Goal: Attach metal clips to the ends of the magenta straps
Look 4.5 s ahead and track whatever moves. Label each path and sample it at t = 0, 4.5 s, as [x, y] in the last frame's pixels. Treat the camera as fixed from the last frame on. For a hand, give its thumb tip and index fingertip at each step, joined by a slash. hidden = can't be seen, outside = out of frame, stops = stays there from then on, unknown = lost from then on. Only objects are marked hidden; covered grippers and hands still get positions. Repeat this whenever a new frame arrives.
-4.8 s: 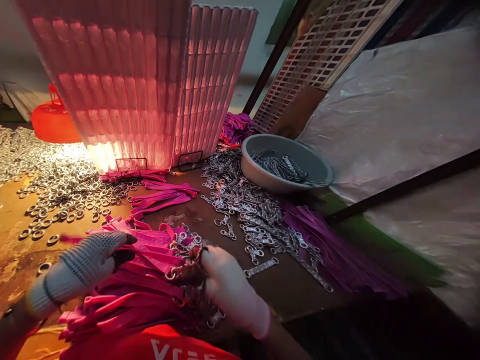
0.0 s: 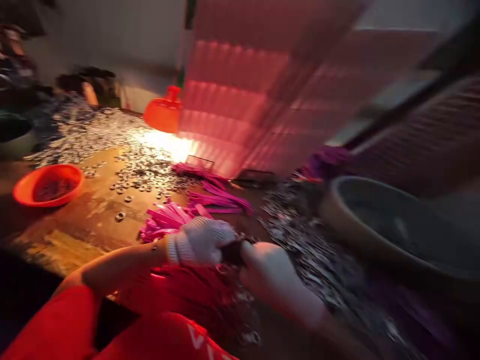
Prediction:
left hand: [235, 263]/[234, 258] [197, 169]/[205, 172]

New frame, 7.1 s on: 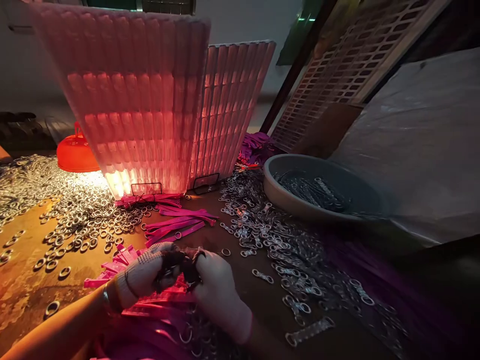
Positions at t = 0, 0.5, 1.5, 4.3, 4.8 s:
metal swivel clip: [187, 264] [224, 250] [188, 261] hidden hidden
right hand: [191, 270]/[190, 273] [220, 250]/[213, 251] [196, 268]/[194, 271] [242, 294]/[234, 274] [261, 301]/[247, 279]

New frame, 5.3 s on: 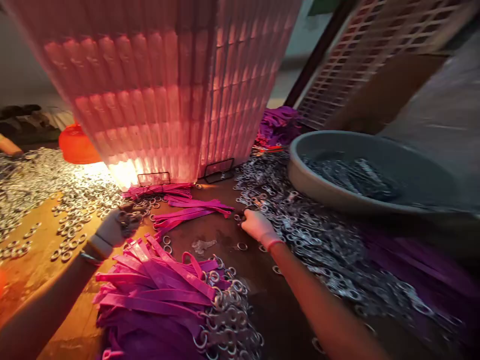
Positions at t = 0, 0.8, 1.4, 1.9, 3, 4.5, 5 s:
metal swivel clip: [239, 216] [192, 235] [179, 243] [225, 233] [199, 242] hidden hidden
metal swivel clip: hidden hidden hidden hidden hidden [265, 233] [235, 235]
handful of metal rings: [129, 220] [162, 255] [163, 254] hidden hidden hidden hidden
left hand: [132, 210]/[141, 212] [179, 237]/[181, 242] [175, 239]/[170, 244] unknown
right hand: [244, 221]/[240, 219] [184, 237]/[185, 227] [186, 251]/[186, 253] [226, 240]/[218, 237] [208, 253]/[202, 247] [275, 242]/[264, 238] [241, 243]/[227, 233]

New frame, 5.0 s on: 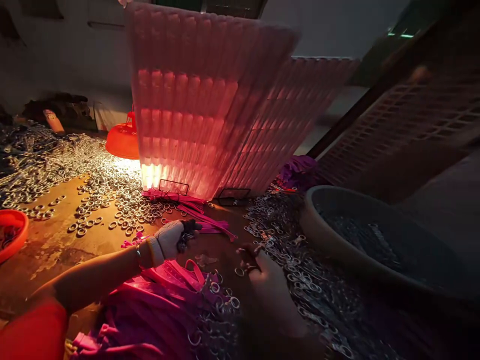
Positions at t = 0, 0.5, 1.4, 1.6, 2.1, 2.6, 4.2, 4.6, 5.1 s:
metal swivel clip: [245, 255] [207, 251] [205, 256] [208, 259] [235, 240] [229, 252] [252, 280] [254, 283] [232, 269]
magenta strap: hidden hidden hidden hidden hidden [212, 223] [190, 235] [196, 238] [202, 276]
handful of metal rings: hidden [185, 260] hidden hidden [195, 242] hidden hidden hidden hidden
right hand: [249, 264]/[237, 251] [205, 258]/[196, 240] [213, 266]/[202, 258] [222, 272]/[213, 267] [235, 242]/[226, 240] [232, 265]/[223, 259] [256, 293]/[243, 273] [259, 298]/[240, 277] [245, 288]/[234, 281]

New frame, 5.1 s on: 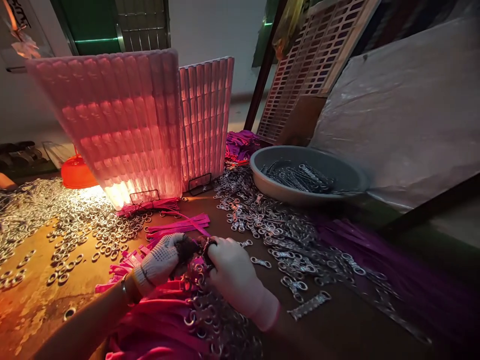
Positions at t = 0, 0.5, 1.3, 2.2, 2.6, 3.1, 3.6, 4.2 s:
metal swivel clip: [204, 251] [197, 266] hidden hidden hidden hidden hidden hidden
metal swivel clip: hidden hidden [220, 248] [184, 260] [192, 259] [222, 228] [228, 240] [198, 252]
magenta strap: hidden hidden hidden hidden hidden hidden [184, 227] [174, 237]
left hand: [197, 244]/[191, 256] [185, 259]/[189, 267] [163, 239]/[166, 243] [183, 257]/[179, 264] [188, 254]/[191, 263] [211, 219]/[214, 228] [209, 239]/[209, 239] [186, 262]/[189, 264]
right hand: [218, 261]/[209, 260] [211, 268]/[201, 263] [225, 251]/[222, 249] [189, 262]/[184, 259] [202, 263]/[201, 262] [220, 229]/[219, 234] [232, 246]/[221, 240] [208, 260]/[202, 258]

